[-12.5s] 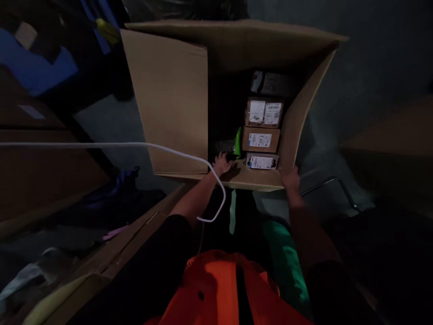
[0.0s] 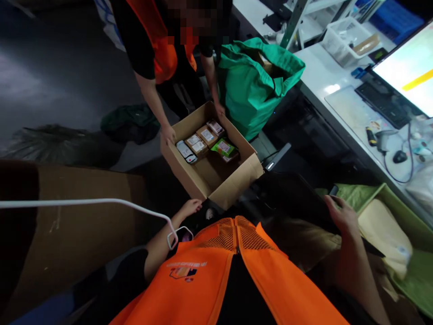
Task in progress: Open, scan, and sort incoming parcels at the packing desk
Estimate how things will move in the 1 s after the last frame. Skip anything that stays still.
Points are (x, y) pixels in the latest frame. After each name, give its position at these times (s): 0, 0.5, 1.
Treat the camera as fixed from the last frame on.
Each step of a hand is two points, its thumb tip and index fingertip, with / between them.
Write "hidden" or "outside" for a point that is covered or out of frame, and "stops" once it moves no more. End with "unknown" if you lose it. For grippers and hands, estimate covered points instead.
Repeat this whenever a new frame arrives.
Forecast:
black office chair: (301, 199) (308, 200) (314, 189)
left hand: (208, 199)/(204, 204) (277, 171)/(275, 180) (238, 188)/(234, 188)
right hand: (325, 197)/(329, 199) (347, 218)/(358, 219) (352, 203)/(357, 205)

